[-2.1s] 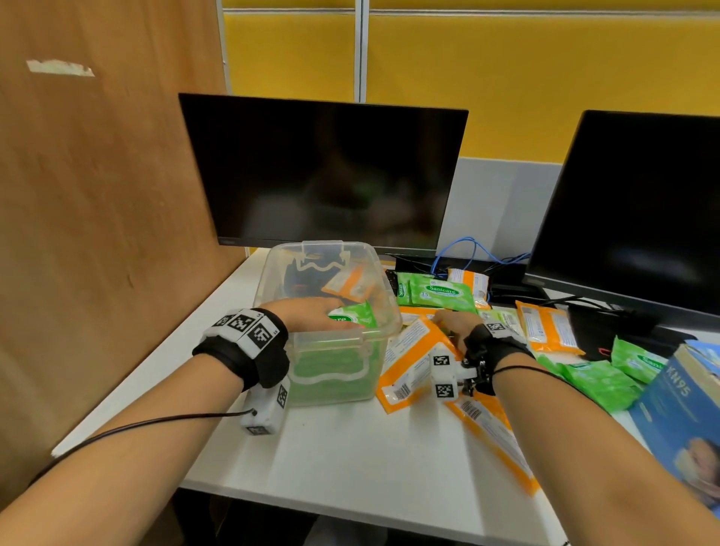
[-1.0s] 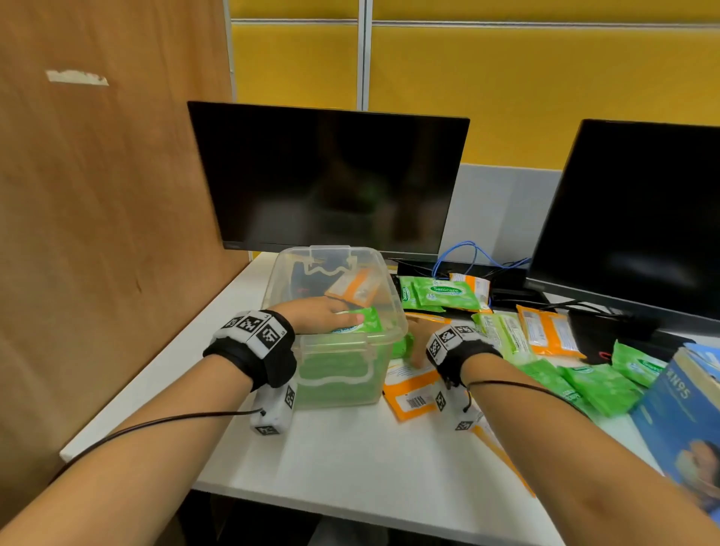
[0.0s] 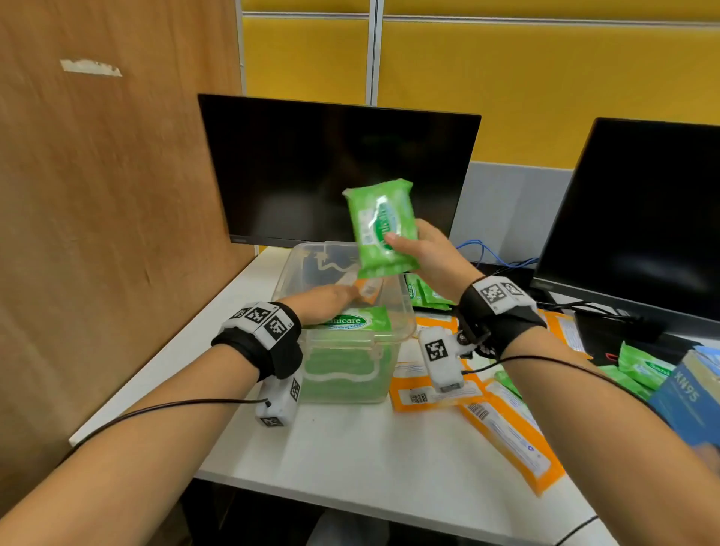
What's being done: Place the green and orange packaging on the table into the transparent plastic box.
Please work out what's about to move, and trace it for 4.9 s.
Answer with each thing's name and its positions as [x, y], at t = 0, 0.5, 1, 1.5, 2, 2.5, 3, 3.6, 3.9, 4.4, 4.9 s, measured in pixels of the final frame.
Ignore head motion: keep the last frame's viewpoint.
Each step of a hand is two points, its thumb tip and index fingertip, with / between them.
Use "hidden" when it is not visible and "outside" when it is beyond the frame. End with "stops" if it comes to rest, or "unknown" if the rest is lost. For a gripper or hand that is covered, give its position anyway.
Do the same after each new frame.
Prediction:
transparent plastic box: [343, 323] [343, 323] [347, 321] [366, 320] stops
green wipes pack: [381, 227] [355, 315] [359, 312] [342, 317] [332, 294] [331, 298] [331, 298] hidden hidden hidden hidden
light green wipes pack: [513, 333] [513, 333] [513, 333] [513, 333] [508, 332] [503, 332] [499, 258] [384, 299] [380, 330] [389, 346] [389, 346]
green wipes pack: [509, 383] [509, 383] [509, 383] [509, 383] [509, 383] [509, 383] [509, 383] hidden hidden hidden [528, 389]
left hand: [358, 293]/[360, 295] [353, 262]/[353, 271] [377, 313]/[371, 301] [373, 297]/[373, 300] [374, 312]/[370, 302] [358, 292]/[352, 302] [361, 296]/[362, 299] [362, 300]/[362, 299] stops
right hand: [383, 237]/[381, 232] [349, 306]/[341, 304] [390, 260]/[393, 296] [379, 274]/[385, 298] [429, 251]/[421, 264] [476, 348]/[493, 320] [505, 248]/[481, 251] [388, 308]/[389, 299] [406, 321]/[406, 312] [400, 282]/[401, 291] [495, 381]/[532, 389]

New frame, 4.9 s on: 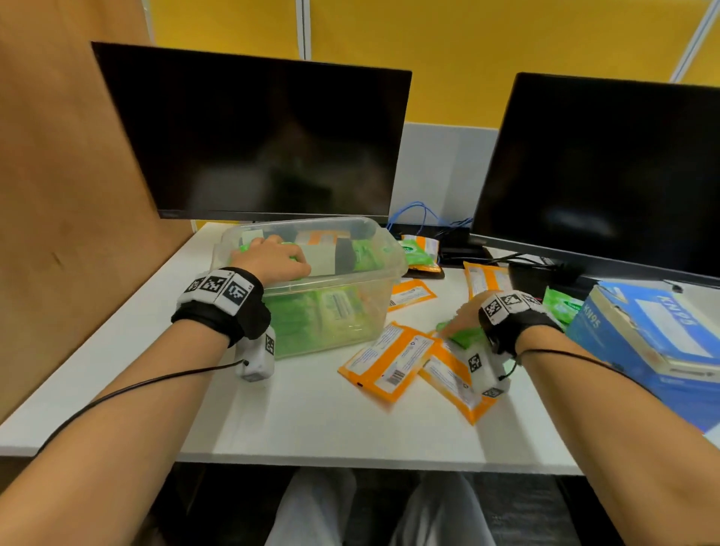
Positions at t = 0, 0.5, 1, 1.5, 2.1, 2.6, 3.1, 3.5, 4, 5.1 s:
green wipes pack: [464, 334] [449, 267] [344, 261] [323, 294] [329, 289] [329, 289] [329, 289] [329, 289] hidden hidden
green wipes pack: [407, 254] [407, 254] [407, 254] [407, 254] [407, 254] [393, 249] [402, 221] [351, 227] [322, 271] [329, 274]
left hand: [306, 271]/[307, 266] [305, 270]/[308, 266] [306, 270]/[309, 265] [306, 269]/[307, 263] [306, 267]/[304, 265] [309, 261]/[309, 261] [310, 260]/[310, 260] [309, 260]/[306, 244] [310, 258]/[307, 248] [312, 255]/[312, 251]
right hand: [435, 331]/[469, 335] [441, 266]/[452, 247] [341, 252]/[341, 251] [360, 286]/[360, 281] [404, 215]/[399, 218] [404, 267]/[400, 238] [411, 229]/[414, 235] [362, 214]/[365, 211] [324, 270]/[331, 258] [391, 273]/[389, 260]

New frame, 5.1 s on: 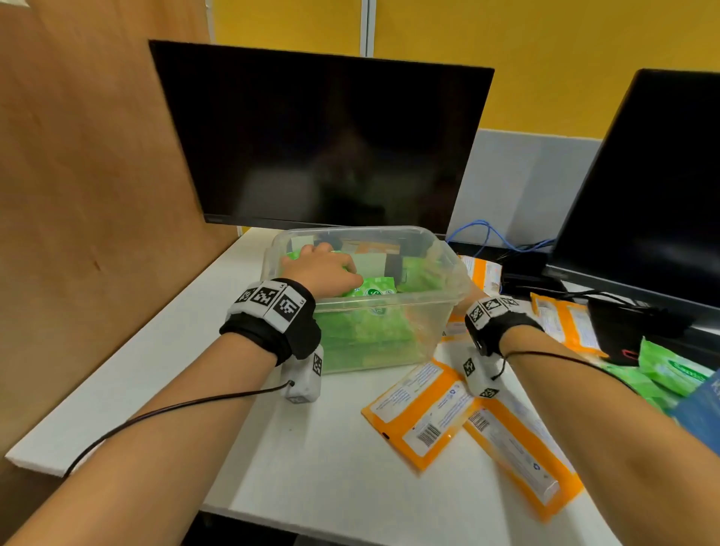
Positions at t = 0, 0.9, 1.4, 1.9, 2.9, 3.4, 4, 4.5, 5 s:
green wipes pack: [428, 276] [477, 251] [396, 266] [373, 296] [388, 304] [388, 304] [388, 304] [388, 304] hidden
green wipes pack: [641, 386] [641, 386] hidden hidden hidden [558, 379] [521, 334] [466, 212] [384, 283]
left hand: [356, 279]/[358, 273] [355, 280]/[357, 273] [356, 280]/[347, 250] [357, 279]/[351, 253] [364, 286]/[358, 266] [365, 284]/[360, 266] [365, 285]/[361, 267] [363, 280]/[359, 263] [380, 286]/[375, 269]
right hand: [445, 304]/[443, 287] [495, 220]/[494, 224] [414, 234]/[414, 240] [375, 300]/[397, 298] [493, 233]/[489, 239] [517, 355]/[543, 355] [506, 329]/[514, 334] [450, 206]/[444, 205] [377, 278]/[399, 280]

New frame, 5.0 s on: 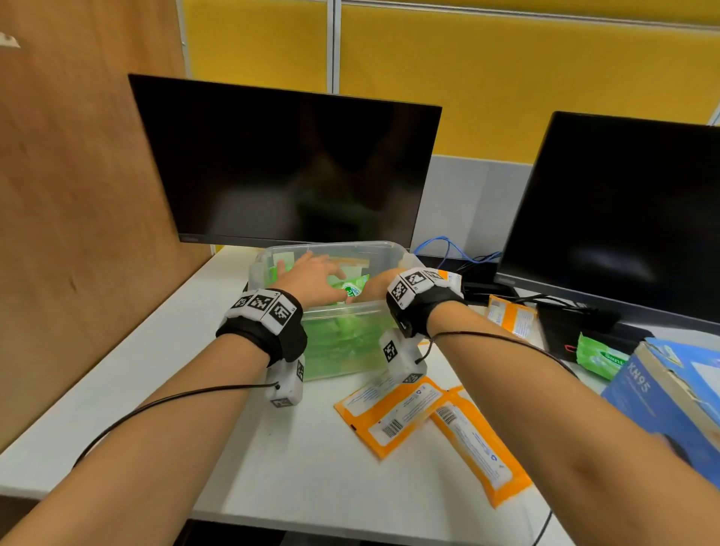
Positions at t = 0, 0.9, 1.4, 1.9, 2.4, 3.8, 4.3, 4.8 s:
green wipes pack: [602, 357] [588, 342] [505, 347] [525, 380] [458, 218] [357, 292] [361, 295] [365, 291]
orange wipes pack: [513, 319] [513, 319] [496, 317] [507, 314] stops
left hand: [349, 296]/[345, 281] [343, 295]/[352, 291] [343, 296]/[353, 292] [343, 297]/[352, 292] [335, 258]/[334, 254] [350, 292]/[340, 279] [351, 296]/[347, 275] [344, 297]/[335, 275]
right hand: [348, 290]/[368, 291] [561, 364]/[567, 353] [480, 354]/[495, 329] [528, 382]/[537, 366] [445, 196]/[462, 202] [349, 279]/[383, 275] [355, 267]/[376, 277] [358, 277]/[383, 274]

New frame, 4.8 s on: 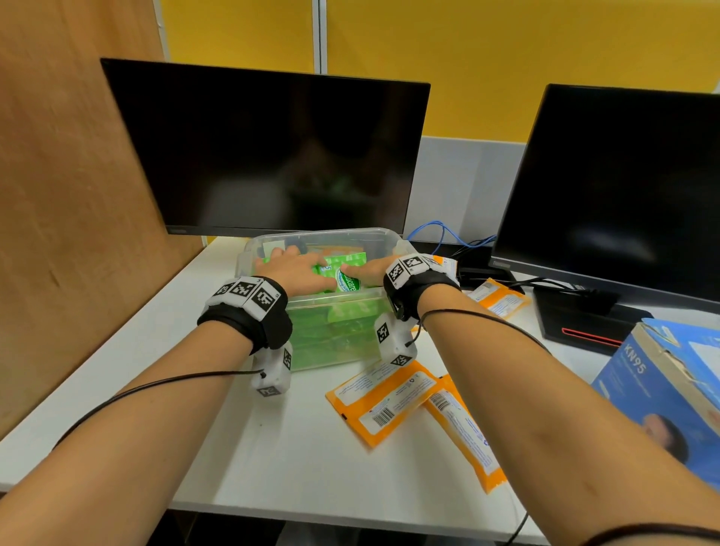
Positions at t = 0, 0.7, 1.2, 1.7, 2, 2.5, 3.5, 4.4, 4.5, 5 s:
orange wipes pack: [443, 267] [442, 274] [438, 270] [450, 209] [350, 269] [344, 274] [350, 280] [349, 282] [352, 285] [259, 295]
orange wipes pack: [382, 400] [382, 400] [382, 400] [382, 400] [382, 400] [382, 400] [382, 400] [382, 400] [382, 400] [409, 404]
left hand: [334, 285]/[325, 262] [337, 284]/[332, 258] [333, 284]/[330, 260] [312, 260]/[315, 250] [342, 247]/[334, 228] [341, 275]/[345, 245] [354, 293]/[352, 255] [356, 293]/[351, 257] [362, 277]/[352, 264] [433, 390]/[415, 372]
right hand: [347, 264]/[374, 261] [443, 271]/[447, 267] [422, 287]/[427, 263] [456, 203]/[466, 188] [361, 261]/[372, 261] [334, 285]/[354, 235] [346, 262]/[370, 276] [362, 249]/[377, 262] [359, 241]/[372, 260] [438, 304]/[442, 292]

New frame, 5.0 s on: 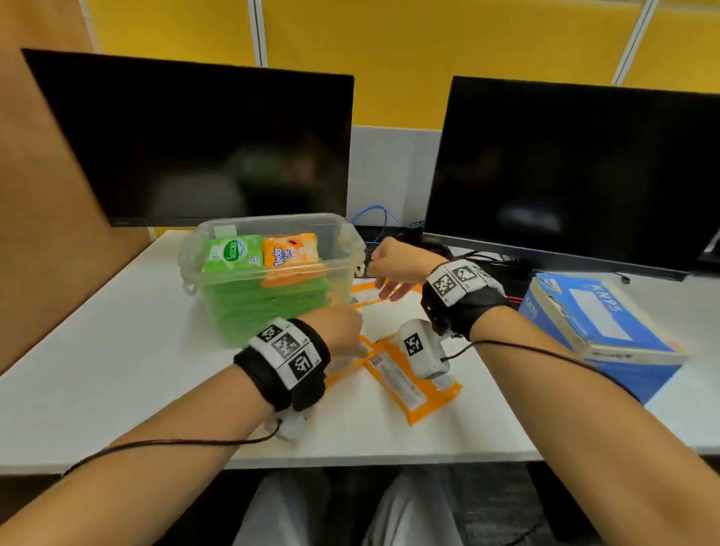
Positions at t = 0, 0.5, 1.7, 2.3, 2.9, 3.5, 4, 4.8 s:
orange wipes pack: [347, 362] [379, 295] [309, 235] [318, 276] [322, 313] [325, 303] [340, 264] [328, 197]
orange wipes pack: [369, 294] [369, 294] [334, 343] [344, 298] [329, 330] [336, 322] [344, 277] [330, 203]
orange wipes pack: hidden hidden [272, 246] [272, 246] [272, 246] [333, 250] [347, 287] [328, 198]
orange wipes pack: [412, 379] [422, 354] [434, 338] stops
left hand: [365, 347]/[351, 334] [376, 294]/[371, 302] [305, 233]/[298, 214] [328, 278]/[334, 286] [318, 301]/[310, 292] [312, 288]/[323, 294] [337, 271]/[309, 233] [330, 208]/[311, 193]
right hand: [366, 271]/[371, 262] [396, 349]/[419, 343] [321, 336]/[329, 310] [343, 290]/[335, 288] [288, 281]/[287, 276] [336, 202]/[327, 206] [350, 278]/[346, 271] [351, 226]/[343, 220]

